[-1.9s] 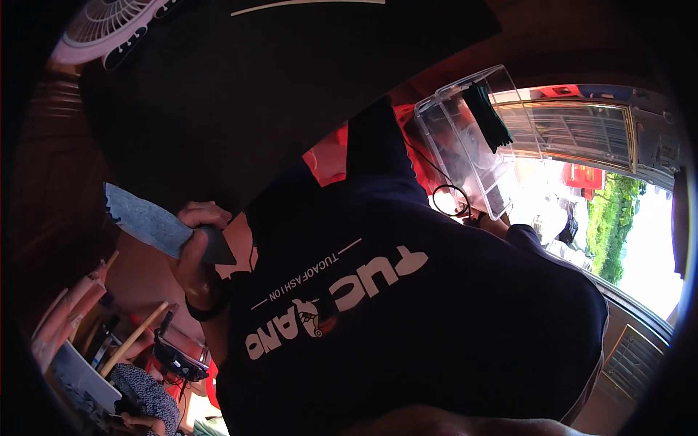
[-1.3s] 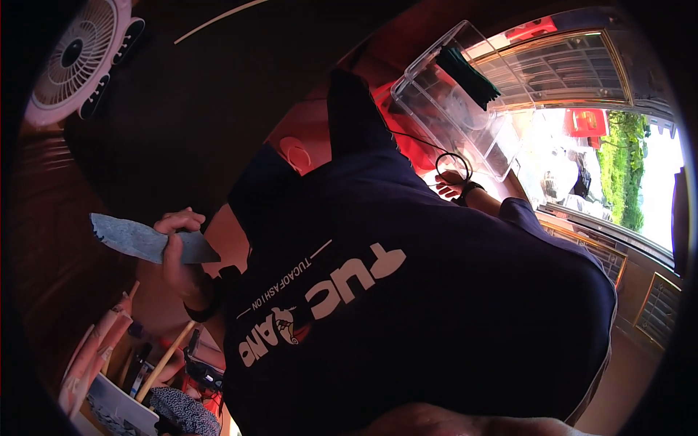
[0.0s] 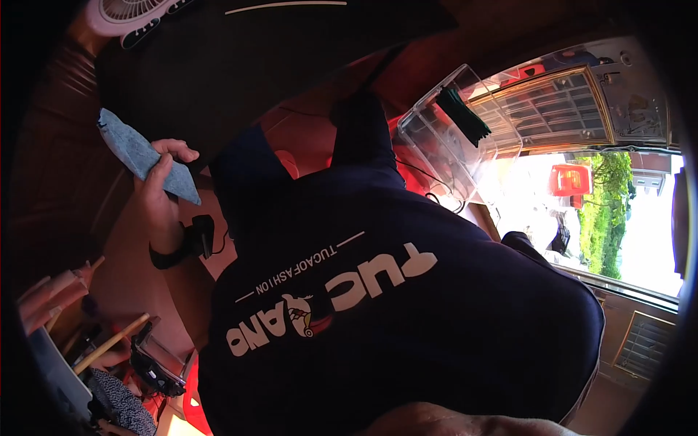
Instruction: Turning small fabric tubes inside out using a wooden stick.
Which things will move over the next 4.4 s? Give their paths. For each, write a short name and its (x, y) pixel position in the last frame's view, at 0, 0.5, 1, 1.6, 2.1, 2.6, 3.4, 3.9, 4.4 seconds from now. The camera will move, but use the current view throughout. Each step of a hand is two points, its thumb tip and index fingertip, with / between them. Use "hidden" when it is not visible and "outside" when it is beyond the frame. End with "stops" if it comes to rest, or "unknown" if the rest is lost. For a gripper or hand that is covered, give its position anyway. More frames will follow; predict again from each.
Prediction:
light blue fabric tube with dark green inside: (145, 158) (145, 159) (142, 163) (145, 157) (146, 162) (142, 164) (140, 165) (133, 169) (238, 187)
left hand: (165, 158)/(180, 145) (165, 158)/(180, 145) (165, 165)/(180, 148) (171, 161)/(184, 144) (166, 161)/(180, 142) (155, 156)/(167, 142) (154, 157)/(163, 146) (140, 160)/(148, 149) (253, 202)/(262, 197)
right hand: (471, 238)/(469, 242) (454, 232)/(454, 236) (450, 233)/(451, 237) (441, 240)/(443, 243) (458, 211)/(455, 215) (462, 177)/(457, 177) (430, 179)/(427, 179) (408, 162)/(406, 162) (409, 147)/(408, 147)

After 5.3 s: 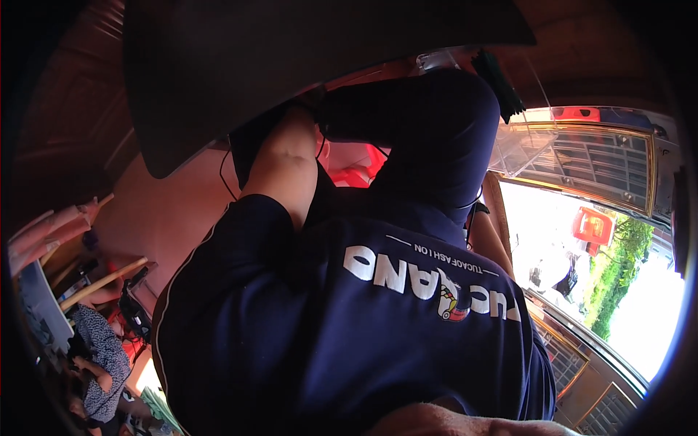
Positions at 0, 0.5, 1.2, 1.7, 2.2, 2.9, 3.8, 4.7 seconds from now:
light blue fabric tube with dark green inside: hidden hidden (169, 211) (71, 254) outside outside outside outside
light blue fabric piece: hidden hidden hidden (120, 216) outside (477, 7) hidden hidden
left hand: (319, 63)/(324, 66) (301, 93)/(315, 98) (187, 238)/(196, 240) (79, 251)/(95, 231) outside outside outside outside
right hand: (445, 180)/(446, 182) (461, 181)/(463, 181) (558, 78)/(552, 71) outside (464, 7)/outside outside outside outside

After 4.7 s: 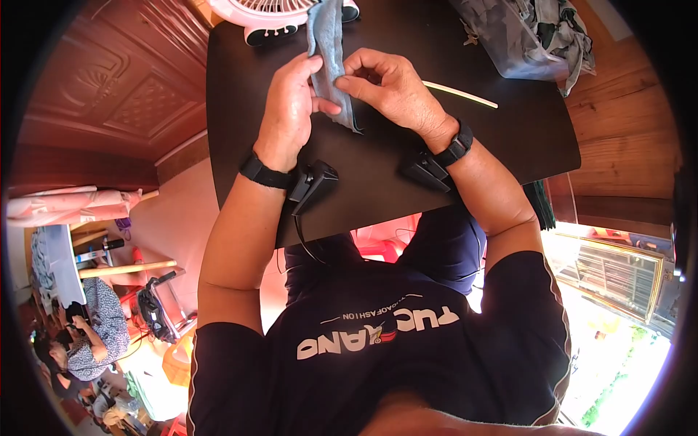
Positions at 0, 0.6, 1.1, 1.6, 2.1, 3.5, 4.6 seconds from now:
light blue fabric tube with dark green inside: (330, 65) (321, 61) (338, 67) (345, 75) (340, 71) (325, 70) (330, 62)
left hand: (312, 59)/(331, 56) (301, 51)/(320, 53) (301, 55)/(312, 56) (334, 68)/(339, 76) (330, 68)/(334, 80) (317, 50)/(343, 45) (346, 92)/(349, 90)
right hand: (341, 84)/(345, 81) (340, 81)/(340, 83) (348, 71)/(354, 77) (346, 77)/(343, 78) (351, 71)/(348, 70) (333, 103)/(317, 75) (337, 104)/(318, 80)

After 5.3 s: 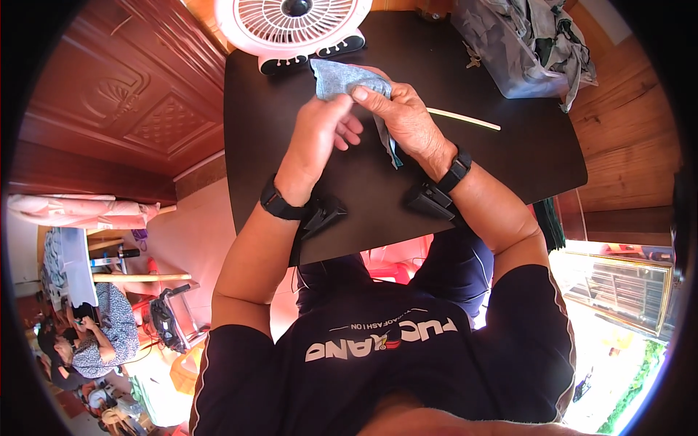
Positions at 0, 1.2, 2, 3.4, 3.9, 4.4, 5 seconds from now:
light blue fabric tube with dark green inside: (365, 87) (363, 109) (356, 119) (362, 146) (363, 123) (372, 106) (367, 136)
left hand: (351, 104)/(358, 113) (335, 98)/(354, 96) (334, 108)/(333, 115) (345, 126)/(341, 132) (340, 107)/(353, 112) (377, 130)/(386, 120) (347, 115)/(363, 106)
right hand: (355, 92)/(342, 80) (347, 113)/(331, 96) (337, 144)/(329, 103) (363, 174)/(356, 151) (355, 151)/(337, 111) (348, 108)/(342, 80) (356, 161)/(348, 142)

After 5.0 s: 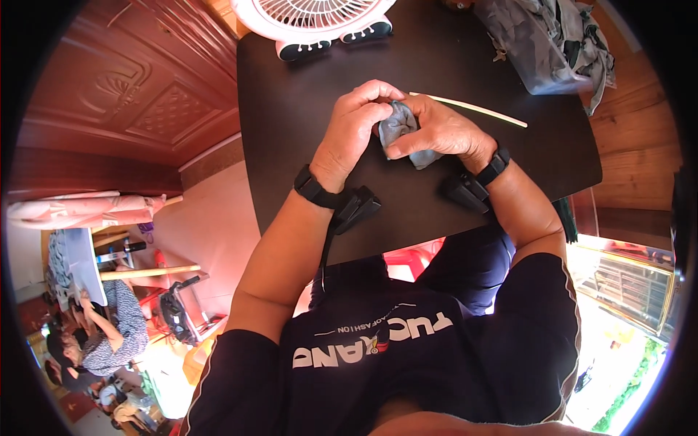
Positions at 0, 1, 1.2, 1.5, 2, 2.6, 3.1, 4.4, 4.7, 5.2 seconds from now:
light blue fabric tube with dark green inside: (401, 129) (414, 130) (413, 134) (413, 138) (404, 131) (407, 126) (405, 86) (364, 84) (369, 84) (395, 112)
left hand: (382, 106)/(397, 97) (389, 104)/(397, 105) (390, 109)/(397, 112) (385, 112)/(391, 117) (382, 111)/(376, 117) (382, 114)/(374, 122) (406, 115)/(414, 107) (342, 89)/(344, 94) (347, 92)/(350, 98) (367, 95)/(381, 87)
right hand: (391, 155)/(381, 134) (415, 156)/(400, 141) (417, 164)/(407, 148) (413, 166)/(404, 150) (401, 156)/(391, 137) (402, 147)/(381, 119) (389, 89)/(381, 56) (378, 110)/(368, 99) (379, 99)/(372, 98) (382, 113)/(375, 96)

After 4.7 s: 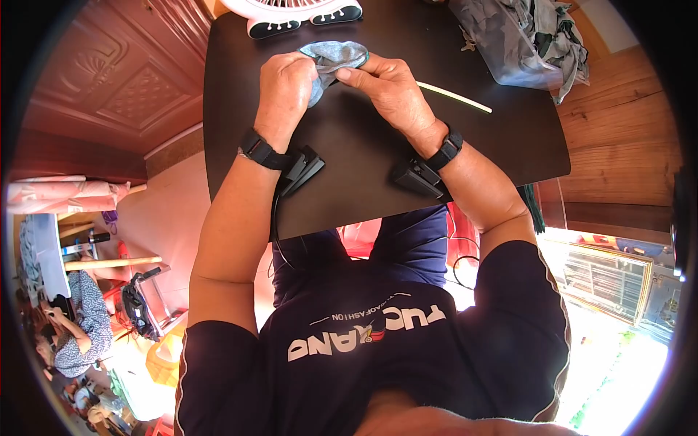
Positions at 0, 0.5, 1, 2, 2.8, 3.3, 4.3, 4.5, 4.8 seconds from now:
light blue fabric tube with dark green inside: (332, 61) (355, 88) (359, 99) (362, 110) (366, 74) (366, 64) (376, 69) (375, 66) (377, 63)
left hand: (309, 68)/(312, 76) (328, 70)/(343, 66) (344, 78)/(348, 72) (342, 88)/(346, 96) (338, 76)/(334, 88) (352, 66)/(346, 71) (351, 68)/(348, 75) (355, 74)/(352, 80) (361, 85)/(361, 88)
right hand: (339, 74)/(333, 74) (341, 87)/(337, 73) (350, 116)/(347, 103) (363, 129)/(354, 112) (359, 69)/(359, 63) (364, 61)/(363, 53) (363, 64)/(364, 55) (368, 61)/(368, 57) (371, 56)/(374, 49)

